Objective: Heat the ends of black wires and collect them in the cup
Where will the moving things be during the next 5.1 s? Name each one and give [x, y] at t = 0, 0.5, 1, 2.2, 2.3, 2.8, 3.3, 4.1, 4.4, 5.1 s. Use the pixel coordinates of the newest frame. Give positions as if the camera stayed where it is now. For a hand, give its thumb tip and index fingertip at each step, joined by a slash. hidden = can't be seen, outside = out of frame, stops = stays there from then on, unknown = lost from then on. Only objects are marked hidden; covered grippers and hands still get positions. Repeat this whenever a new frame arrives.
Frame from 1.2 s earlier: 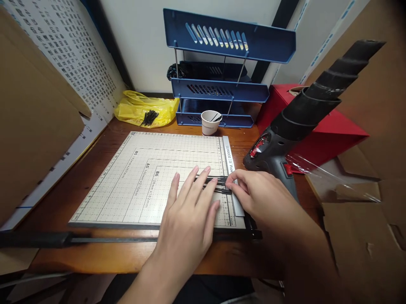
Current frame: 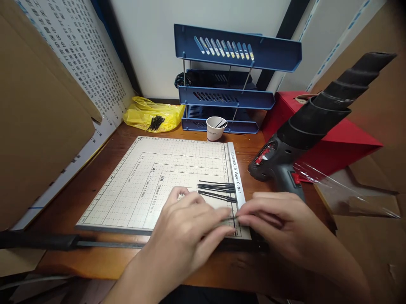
bunch of short black wires: [216, 189] [219, 190] [220, 189] [216, 188] [217, 188] [225, 191] [225, 190] [231, 191] [232, 190] [217, 191]
left hand: [229, 222]/[231, 212] [228, 218]/[221, 190] [235, 227]/[227, 193] [257, 239]/[234, 197] [258, 239]/[236, 195] [221, 198]/[224, 180] [225, 196]/[225, 180] [231, 195]/[228, 173] [235, 197]/[229, 173] [240, 215]/[231, 186]
right hand: [239, 214]/[240, 224] [237, 195]/[232, 198] [243, 185]/[238, 187] [242, 184]/[238, 185] stops

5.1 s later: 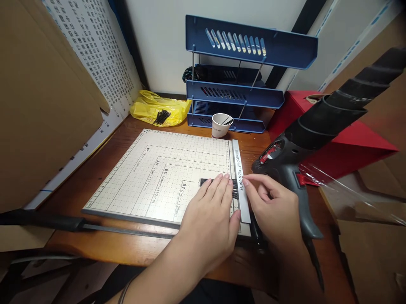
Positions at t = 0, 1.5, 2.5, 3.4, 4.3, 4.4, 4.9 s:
bunch of short black wires: [219, 186] [219, 186] [218, 185] [210, 184] [223, 187] stops
left hand: [241, 211]/[233, 182] [233, 209]/[233, 182] [239, 210]/[236, 183] [235, 212]/[235, 182] [223, 207]/[220, 179] [223, 208]/[220, 180] [226, 210]/[221, 181]
right hand: [245, 181]/[243, 180] [241, 200]/[236, 185] [256, 186]/[256, 174] [237, 178]/[239, 158] [237, 180]/[233, 162] [237, 179]/[233, 162] [237, 183]/[237, 166]

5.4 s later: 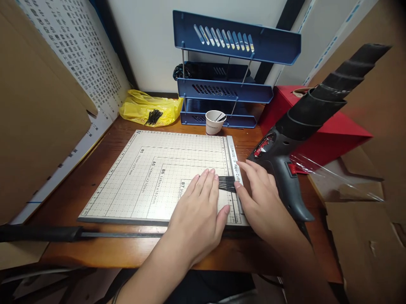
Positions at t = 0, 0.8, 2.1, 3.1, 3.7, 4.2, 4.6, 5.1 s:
right hand: [241, 180]/[236, 164] [234, 185]/[235, 161] [237, 180]/[235, 162] [244, 170]/[249, 151] [282, 174]/[299, 156] [273, 177]/[292, 159] [349, 140]/[280, 134] [300, 142]/[278, 123]

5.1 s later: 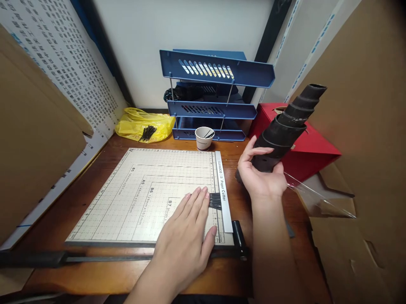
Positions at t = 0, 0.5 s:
black and grey heat gun: [271, 150] [259, 156]
right hand: [280, 160]/[260, 142] [288, 147]/[249, 143]

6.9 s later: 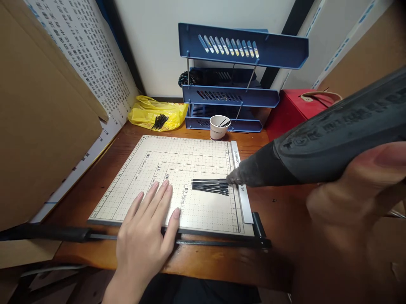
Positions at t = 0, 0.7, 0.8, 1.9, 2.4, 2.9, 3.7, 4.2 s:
bunch of short black wires: [211, 186] [210, 186] [211, 186] hidden [214, 186] [211, 188] [208, 183] [207, 170]
black and grey heat gun: hidden [347, 136] [349, 133] [353, 128] [356, 135] [374, 131] [382, 125] hidden
left hand: [175, 212]/[175, 186] [201, 208]/[196, 177] [207, 209]/[200, 176] unknown

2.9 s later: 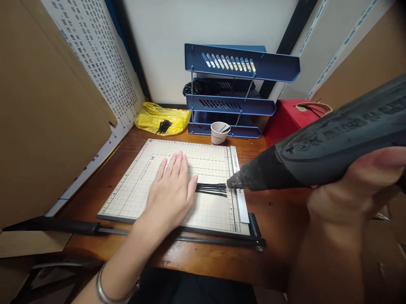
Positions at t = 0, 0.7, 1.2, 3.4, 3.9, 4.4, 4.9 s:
bunch of short black wires: [211, 189] [208, 184] [208, 173] [204, 170] [204, 169] [209, 191] [214, 188]
black and grey heat gun: [341, 139] [344, 134] hidden [273, 140] [286, 141] [290, 143] [291, 145]
left hand: [193, 179]/[185, 159] [206, 192]/[200, 177] [199, 168]/[196, 173] [292, 203]/[291, 187] [203, 179]/[199, 166] [206, 198]/[204, 201] [207, 195]/[204, 203]
right hand: [386, 149]/[372, 105] [375, 144]/[378, 95] unknown

